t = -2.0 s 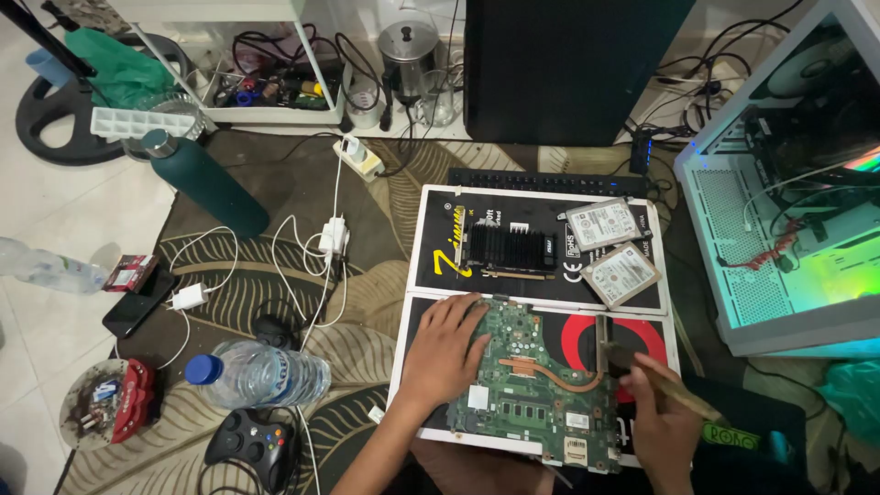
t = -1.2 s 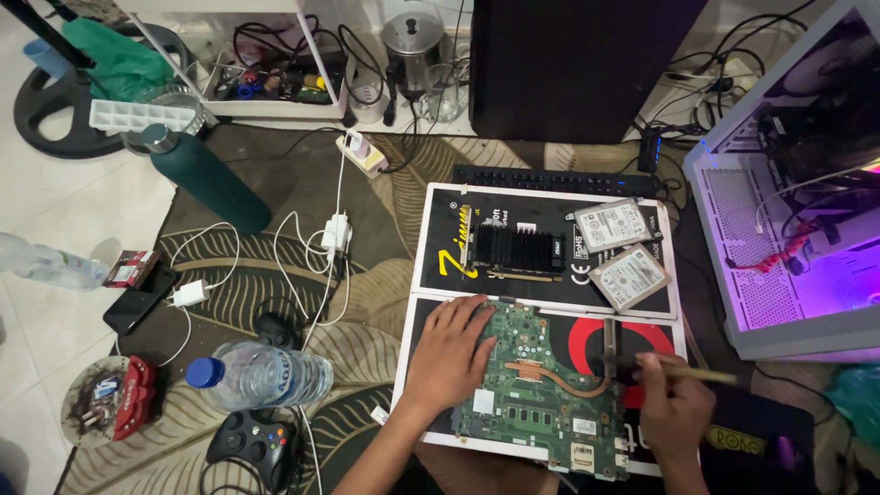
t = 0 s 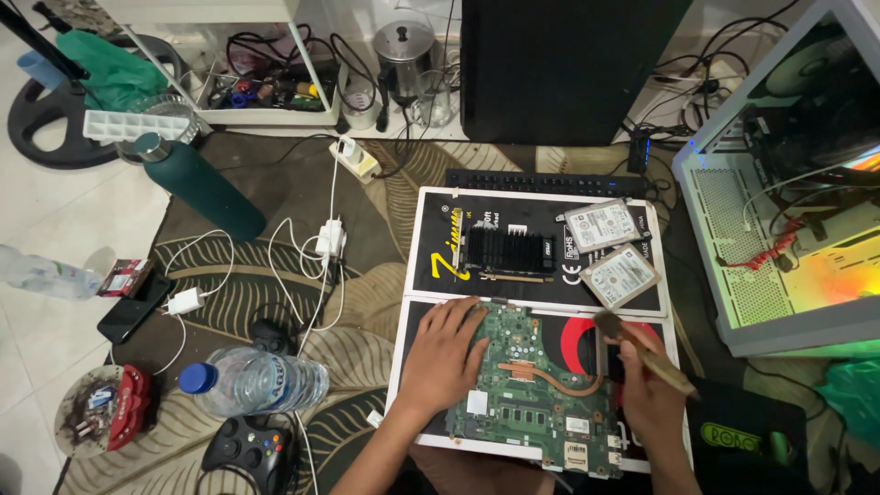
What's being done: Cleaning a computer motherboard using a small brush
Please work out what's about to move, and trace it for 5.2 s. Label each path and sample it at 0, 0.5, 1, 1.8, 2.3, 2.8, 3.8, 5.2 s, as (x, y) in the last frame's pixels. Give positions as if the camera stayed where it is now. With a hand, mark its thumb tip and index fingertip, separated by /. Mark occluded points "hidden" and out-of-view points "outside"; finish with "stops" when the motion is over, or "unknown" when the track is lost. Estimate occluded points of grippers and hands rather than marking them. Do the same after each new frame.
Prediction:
small wooden-handled brush: (645, 355) (651, 359) (606, 362) (603, 377) (602, 374) (608, 373) (616, 377) (638, 366)
right hand: (629, 344)/(622, 327) (636, 347)/(626, 334) (586, 356)/(578, 352) (573, 369)/(563, 357) (581, 371)/(568, 369) (586, 369)/(571, 366) (594, 369)/(585, 379) (616, 352)/(609, 349)

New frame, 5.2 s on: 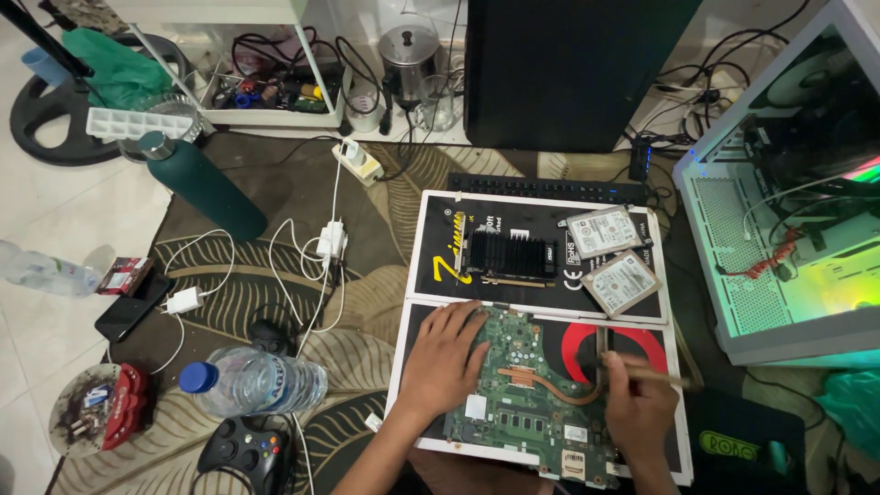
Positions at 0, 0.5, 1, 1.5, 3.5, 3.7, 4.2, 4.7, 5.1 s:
small wooden-handled brush: (638, 373) (638, 372) (641, 372) (641, 372) hidden (679, 472) (639, 423) (621, 378) (599, 353)
left hand: (487, 343)/(487, 314) (488, 343)/(488, 315) (487, 343)/(487, 315) (488, 343)/(487, 314) (486, 343)/(485, 314) (487, 344)/(486, 315) (510, 373)/(487, 313) (513, 462)/(525, 375) (516, 455)/(515, 354)

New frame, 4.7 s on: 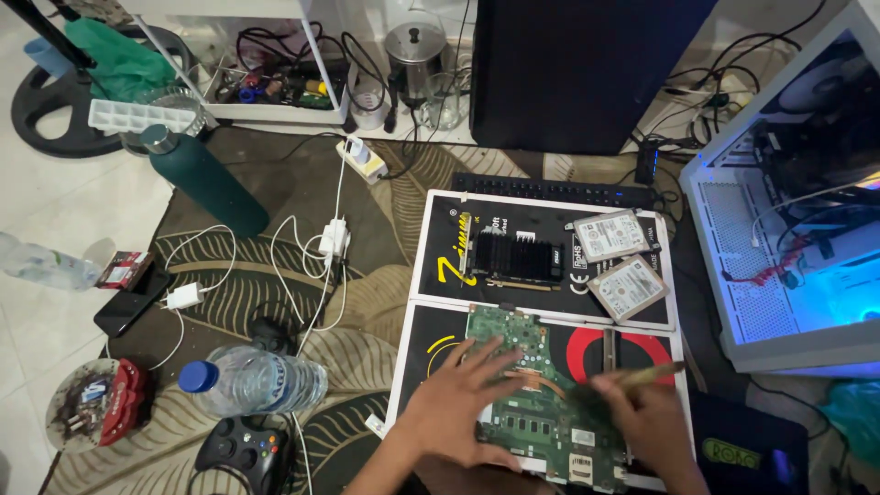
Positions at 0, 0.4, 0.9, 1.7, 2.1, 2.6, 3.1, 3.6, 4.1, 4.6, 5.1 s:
small wooden-handled brush: (626, 384) (604, 357) (555, 357) (590, 356) (603, 344) (567, 353) (548, 419) (536, 401) (508, 377) (490, 395) (507, 379)
green motherboard with copper heat pipe: (533, 395) (532, 394) (536, 391) (535, 392) (527, 389) (516, 380) stops
left hand: (518, 468)/(529, 379) (519, 460)/(519, 358) (524, 460)/(517, 354) (492, 368)/(487, 332) (483, 364)/(485, 328) (473, 359)/(475, 325) (483, 365)/(478, 322) (483, 363)/(474, 322) (463, 356)/(470, 328) (456, 392)/(467, 322) (476, 406)/(474, 328)
right hand: (599, 385)/(595, 387) (577, 367)/(595, 375) (532, 374)/(533, 379) (565, 360)/(561, 352) (580, 338)/(585, 347) (547, 360)/(543, 351) (534, 440)/(536, 438) (514, 421)/(531, 422) (486, 383)/(485, 390) (462, 411)/(462, 408) (488, 382)/(486, 384)

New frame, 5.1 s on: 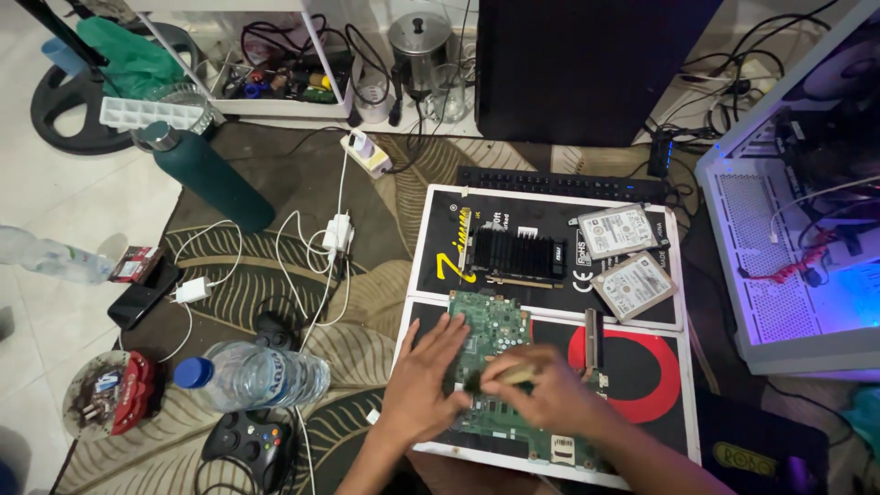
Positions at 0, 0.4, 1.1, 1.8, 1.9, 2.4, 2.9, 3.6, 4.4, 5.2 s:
small wooden-handled brush: (503, 378) (533, 347) (545, 319) (538, 319) (529, 320) (505, 337) (496, 349) (521, 325) (561, 314) (558, 311)
left hand: (469, 406)/(472, 325) (500, 389)/(468, 321) (501, 390)/(470, 321) (499, 390)/(470, 321) (500, 391)/(470, 321) (502, 390)/(448, 308) stops
right hand: (484, 381)/(483, 383) (518, 358)/(522, 372) (533, 322)/(526, 313) (523, 322)/(516, 313) (511, 323)/(506, 314) (486, 340)/(477, 329) (485, 355)/(473, 352) (506, 327)/(499, 326) (546, 315)/(539, 310) (535, 315)/(527, 312)

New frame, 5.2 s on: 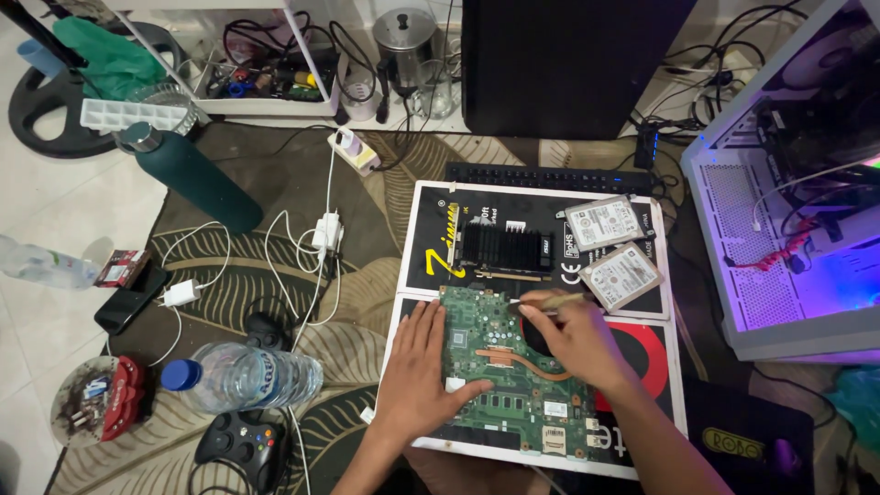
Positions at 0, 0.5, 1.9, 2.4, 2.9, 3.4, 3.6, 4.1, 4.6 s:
small wooden-handled brush: (547, 304) (561, 300) (541, 305) (539, 305) (519, 342) (526, 337) (520, 338) (533, 333) (511, 355)
right hand: (525, 309)/(517, 306) (538, 305)/(530, 299) (521, 307)/(509, 295) (518, 308)/(508, 297) (506, 337)/(495, 322) (512, 356)/(498, 313) (503, 340)/(491, 327) (511, 331)/(501, 317) (493, 364)/(487, 355)

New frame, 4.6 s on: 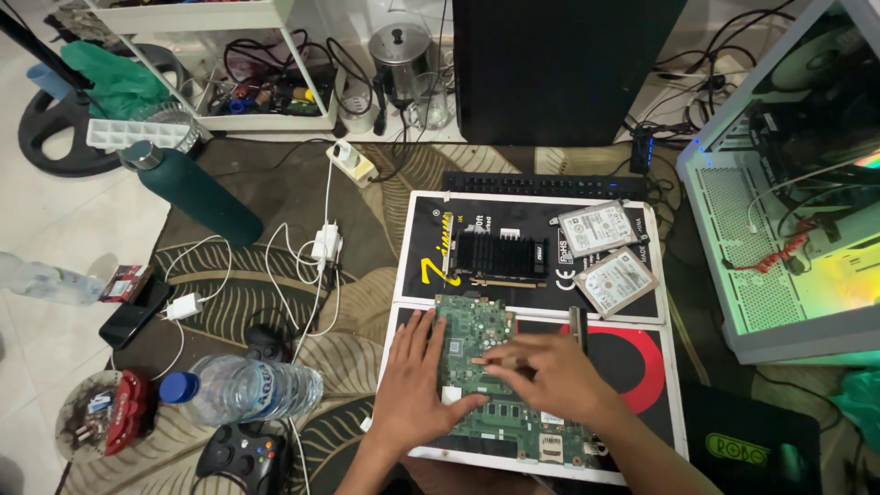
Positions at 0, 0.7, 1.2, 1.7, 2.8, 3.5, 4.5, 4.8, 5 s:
small wooden-handled brush: (506, 362) (537, 312) (534, 320) (526, 322) (525, 328) (506, 320) (496, 341) (493, 340) (489, 348)
right hand: (488, 371)/(482, 362) (516, 325)/(511, 323) (512, 325)/(506, 314) (500, 333)/(503, 343) (502, 336)/(496, 319) (502, 333)/(491, 311) (487, 347)/(468, 330) (488, 347)/(469, 334) (482, 357)/(463, 338)

